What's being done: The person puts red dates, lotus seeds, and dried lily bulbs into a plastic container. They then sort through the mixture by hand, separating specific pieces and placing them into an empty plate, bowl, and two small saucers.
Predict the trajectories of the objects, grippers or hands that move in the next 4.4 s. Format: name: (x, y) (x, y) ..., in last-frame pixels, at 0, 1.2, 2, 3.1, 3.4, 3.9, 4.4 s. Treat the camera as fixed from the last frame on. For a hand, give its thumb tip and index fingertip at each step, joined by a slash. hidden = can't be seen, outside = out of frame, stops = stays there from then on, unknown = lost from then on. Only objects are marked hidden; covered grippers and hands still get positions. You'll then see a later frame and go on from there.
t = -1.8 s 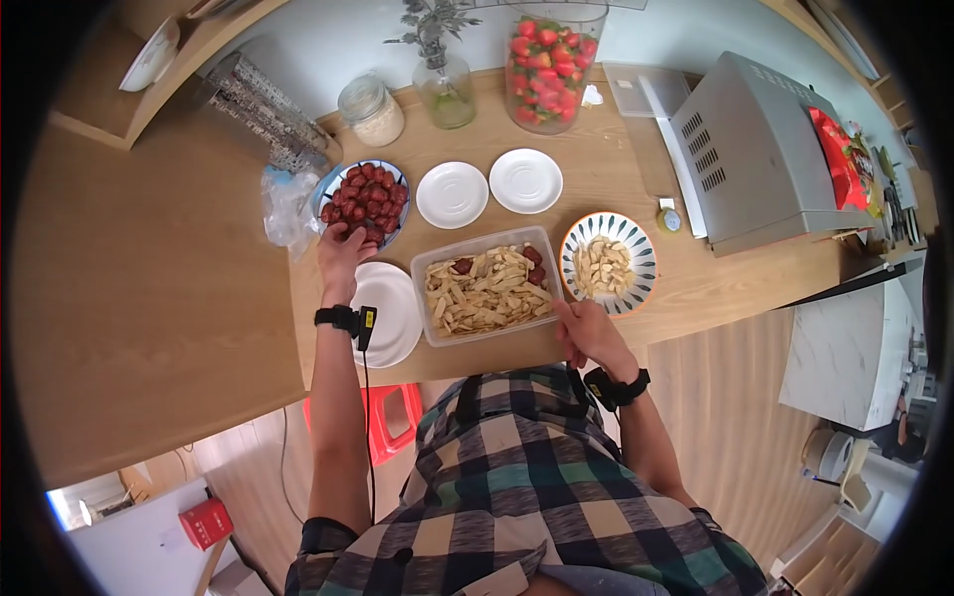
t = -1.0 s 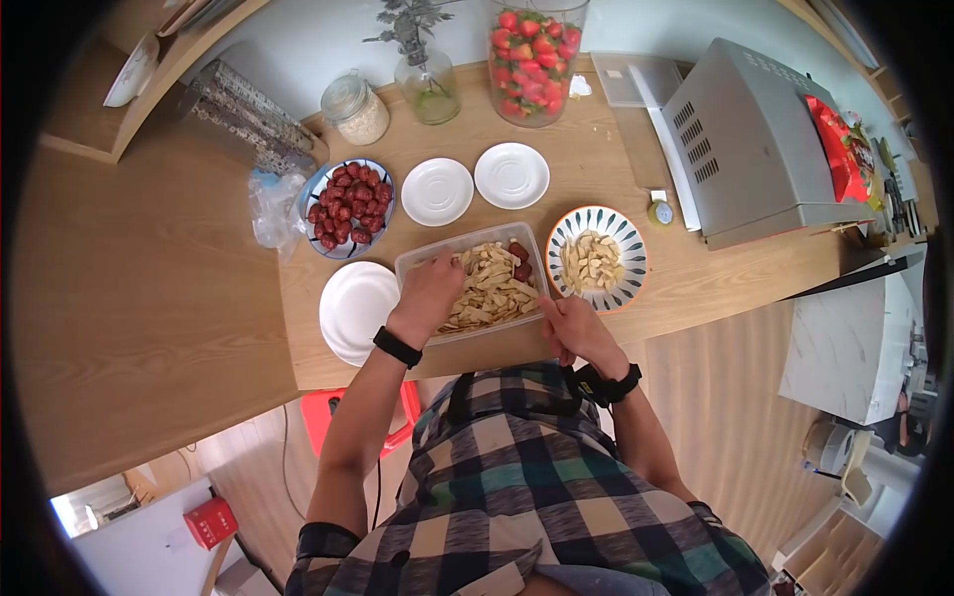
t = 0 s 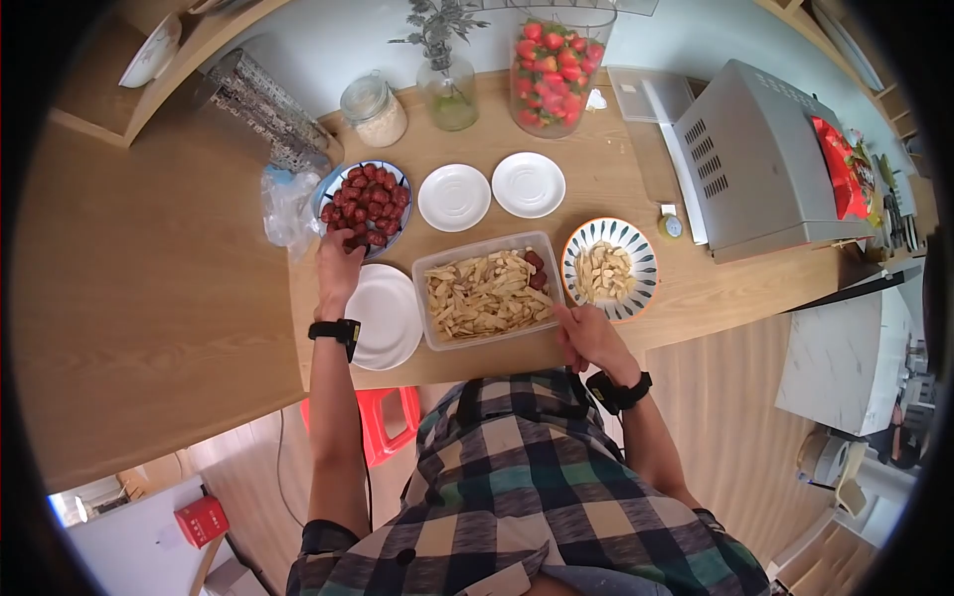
small bunch of red dates: (535, 270) hidden (344, 242) hidden hidden hidden hidden
left hand: (360, 248)/(352, 236) (535, 288)/(535, 275) (355, 244)/(341, 232) (418, 317)/(413, 309) (426, 312)/(425, 311) (422, 302)/(419, 305) (421, 304)/(418, 307)
right hand: (559, 304)/(572, 350) (560, 305)/(569, 346) (559, 305)/(570, 345) (537, 312)/(548, 314) (476, 321)/(456, 297) (481, 303)/(475, 297) (491, 275)/(489, 276)

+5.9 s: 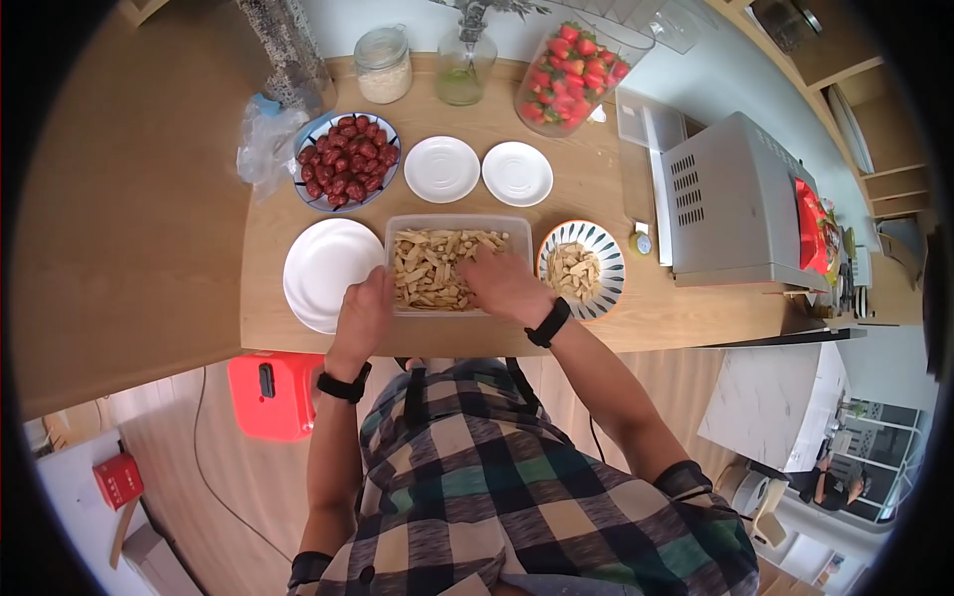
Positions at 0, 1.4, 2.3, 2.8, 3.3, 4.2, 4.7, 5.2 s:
pinch of pale dried slices: hidden (480, 269) (601, 258) hidden hidden hidden hidden hidden
pinch of pale dried slices: hidden hidden hidden hidden hidden (459, 263) (579, 276) (595, 251)
right hand: (474, 294)/(469, 273) (482, 262)/(474, 254) (603, 264)/(599, 251) (431, 291)/(399, 263) (421, 294)/(414, 279) (448, 249)/(448, 260) (576, 260)/(576, 268) (596, 255)/(599, 250)

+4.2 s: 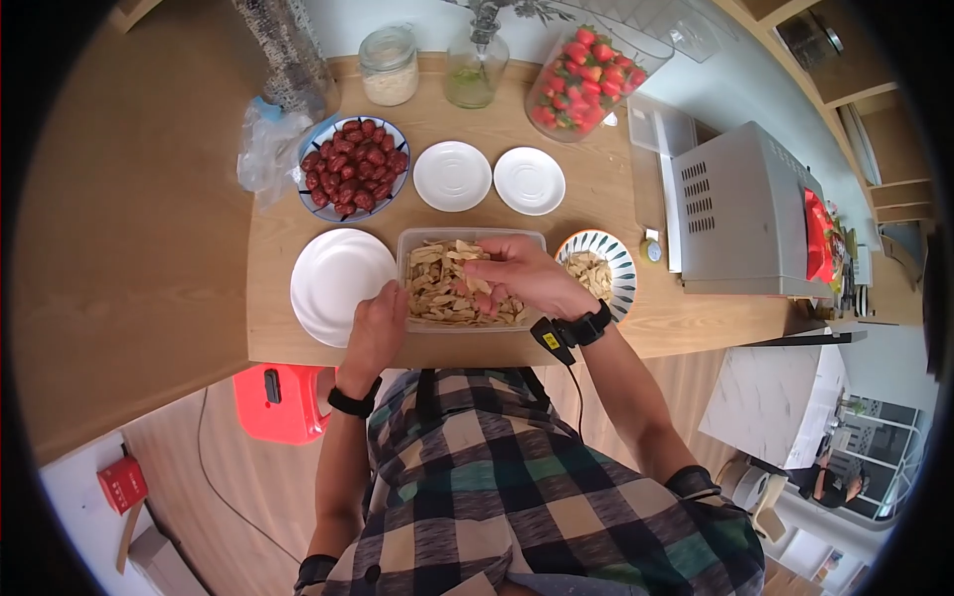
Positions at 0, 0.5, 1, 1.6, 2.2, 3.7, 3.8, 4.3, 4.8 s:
pinch of pale dried slices: (477, 280) (594, 288) (609, 263) hidden hidden hidden hidden hidden hidden
handful of pale dried slices: hidden hidden hidden hidden hidden (493, 282) (488, 283) (493, 291) (502, 302)
left hand: (406, 296)/(400, 296) (404, 292)/(405, 297) (403, 293)/(403, 292) (402, 296)/(399, 291) (402, 293)/(399, 288) (414, 290)/(398, 270) (451, 291)/(449, 262) (470, 296)/(476, 283) (486, 310)/(499, 294)
right hand: (465, 266)/(465, 276) (591, 273)/(590, 280) (610, 268)/(613, 261) (490, 310)/(489, 295) (496, 304)/(491, 301) (501, 269)/(487, 268) (501, 263)/(484, 265) (513, 256)/(492, 262) (514, 262)/(496, 267)

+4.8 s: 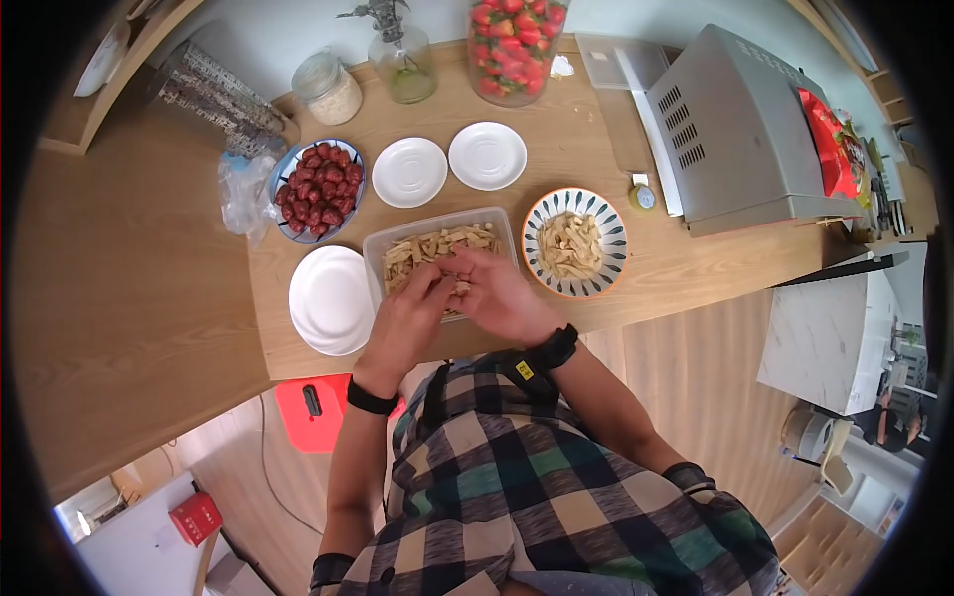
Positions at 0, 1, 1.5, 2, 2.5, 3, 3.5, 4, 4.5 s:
left hand: (444, 298)/(452, 279) (465, 294)/(470, 278) (440, 245)/(440, 238) (574, 234)/(574, 229) (442, 269)/(452, 249) (424, 297)/(430, 284) (322, 305)/(321, 295) (321, 315)/(320, 306) (394, 297)/(397, 271)
right hand: (462, 244)/(446, 253) (478, 243)/(453, 255) (473, 247)/(447, 272) (485, 262)/(469, 258) (461, 275)/(437, 259) (436, 282)/(415, 271) (440, 265)/(428, 271) (552, 240)/(551, 226) (459, 277)/(444, 251)

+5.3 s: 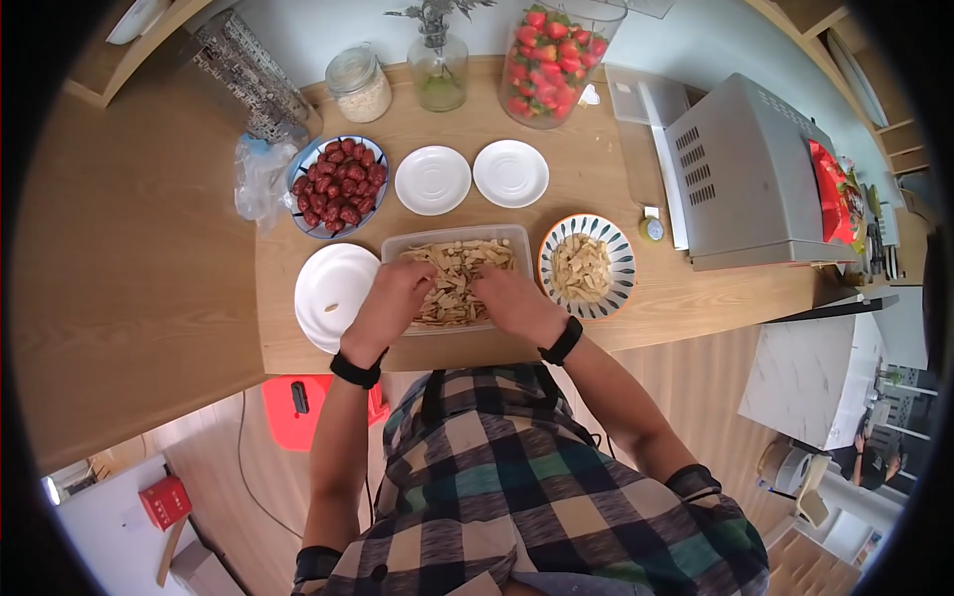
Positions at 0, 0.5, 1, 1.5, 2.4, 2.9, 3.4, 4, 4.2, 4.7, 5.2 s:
pale dried slice: hidden (421, 279) (486, 268) (579, 263) hidden hidden hidden hidden hidden hidden hidden
long pale dried slices: hidden (467, 272) (578, 253) (610, 270) hidden hidden hidden hidden hidden hidden hidden
pale dried slice: hidden hidden hidden hidden hidden hidden hidden (422, 283) (425, 284) (571, 260) hidden
pale dried slice: hidden hidden hidden hidden hidden hidden hidden (493, 259) (526, 254) (606, 265) hidden
left hand: (429, 283)/(436, 271) (410, 283)/(416, 272) (467, 268)/(473, 260) (573, 268)/(579, 264) (429, 310)/(450, 291) (423, 296)/(427, 290) (424, 289)/(425, 277) (424, 289)/(425, 286) (427, 290)/(427, 287) (566, 269)/(566, 256) (459, 281)/(464, 254)
right hand: (491, 303)/(480, 294) (473, 283)/(473, 286) (579, 257)/(573, 257) (615, 266)/(610, 262) (492, 301)/(477, 284) (492, 284)/(483, 263) (488, 289)/(480, 283) (495, 265)/(491, 262) (532, 256)/(527, 254) (613, 267)/(609, 263) (589, 268)/(587, 257)

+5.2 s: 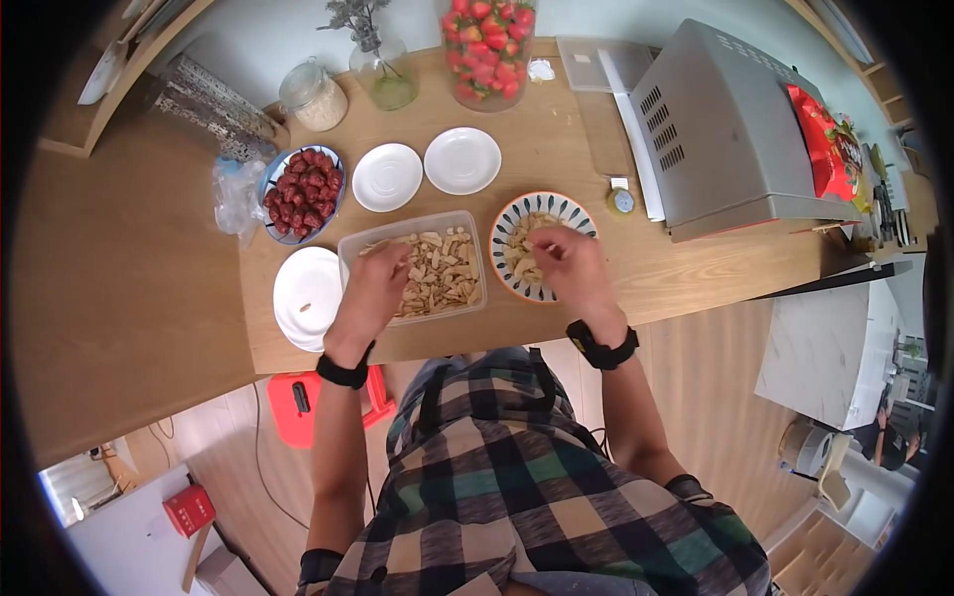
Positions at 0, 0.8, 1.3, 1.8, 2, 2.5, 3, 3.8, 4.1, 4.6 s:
pale dried slice: hidden hidden (371, 278) (502, 253) (532, 247) hidden hidden hidden hidden hidden
pale dried slice: hidden hidden (413, 276) (561, 249) (573, 247) hidden hidden hidden hidden hidden
left hand: (404, 272)/(407, 245) (363, 291)/(367, 282) (365, 280)/(367, 274) (488, 257)/(492, 249) (520, 260)/(529, 250) (396, 292)/(407, 279) (382, 295)/(388, 286) (389, 281)/(388, 273) (403, 288)/(406, 281) (343, 291)/(341, 286)
right hand: (536, 247)/(534, 236) (433, 293)/(427, 284) (423, 275)/(417, 272) (568, 251)/(567, 247) (578, 250)/(578, 243) (446, 284)/(436, 278) (440, 291)/(436, 286) (426, 276)/(418, 268) (408, 284)/(400, 265) (422, 285)/(414, 272)

